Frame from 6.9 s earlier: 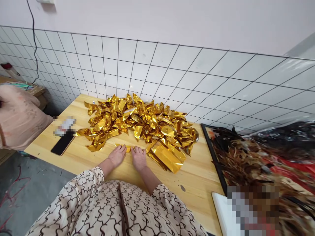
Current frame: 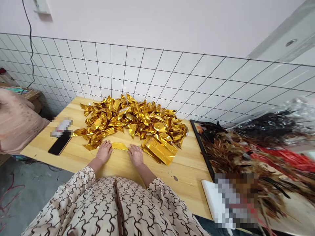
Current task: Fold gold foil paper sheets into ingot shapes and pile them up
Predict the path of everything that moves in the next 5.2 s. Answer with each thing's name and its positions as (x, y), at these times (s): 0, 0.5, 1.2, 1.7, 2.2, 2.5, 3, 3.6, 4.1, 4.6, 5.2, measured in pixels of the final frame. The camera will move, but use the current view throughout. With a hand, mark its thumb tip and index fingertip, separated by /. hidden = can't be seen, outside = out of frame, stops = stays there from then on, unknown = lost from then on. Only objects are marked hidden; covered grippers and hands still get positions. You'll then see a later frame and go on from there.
left hand: (110, 148)/(112, 145) (111, 150)/(113, 146) (120, 150)/(120, 152) (120, 152)/(122, 151) (120, 150)/(121, 153) (120, 149)/(119, 152) (116, 148)/(114, 150) (111, 144)/(114, 142) (120, 153)/(122, 144) (120, 155)/(122, 146) (118, 156)/(121, 146)
right hand: (128, 150)/(126, 149) (128, 148)/(125, 147) (121, 148)/(122, 148) (123, 150)/(124, 152) (120, 149)/(122, 152) (123, 148)/(124, 152) (127, 149)/(129, 153) (127, 147)/(126, 149) (129, 145)/(127, 147) (128, 145)/(127, 145) (115, 153)/(117, 144)

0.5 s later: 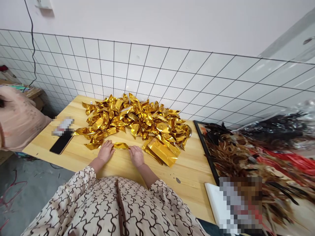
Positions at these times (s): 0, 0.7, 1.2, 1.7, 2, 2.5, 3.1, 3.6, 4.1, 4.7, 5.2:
gold foil paper sheet: (121, 146) (123, 149) (123, 151) (123, 150) (124, 152) (123, 151) (122, 148) stops
left hand: (113, 149)/(114, 146) (121, 149)/(122, 152) (121, 152)/(123, 151) (121, 149)/(123, 153) (121, 149)/(120, 152) (118, 148)/(115, 149) (113, 144)/(115, 141) (121, 153)/(123, 144) (122, 155)/(123, 146) stops
right hand: (130, 148)/(126, 147) (123, 148)/(123, 148) (125, 150)/(125, 152) (122, 149)/(123, 152) (125, 148)/(125, 152) (129, 149)/(131, 153) (129, 147)/(127, 149) (130, 145)/(128, 147) (130, 145)/(129, 145) (117, 153)/(118, 143) (122, 155)/(125, 146)

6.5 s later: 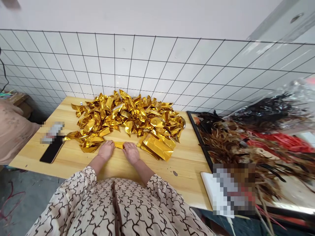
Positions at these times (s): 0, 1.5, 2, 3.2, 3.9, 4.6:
left hand: (113, 146)/(114, 147) (120, 156)/(120, 144) (116, 154)/(120, 144) (116, 153)/(116, 142) (113, 146)/(115, 144) (112, 143)/(114, 146)
right hand: (122, 149)/(121, 145) (122, 144)/(121, 140) (117, 152)/(118, 143) (123, 154)/(124, 144) (126, 150)/(124, 145) (126, 146)/(124, 143)

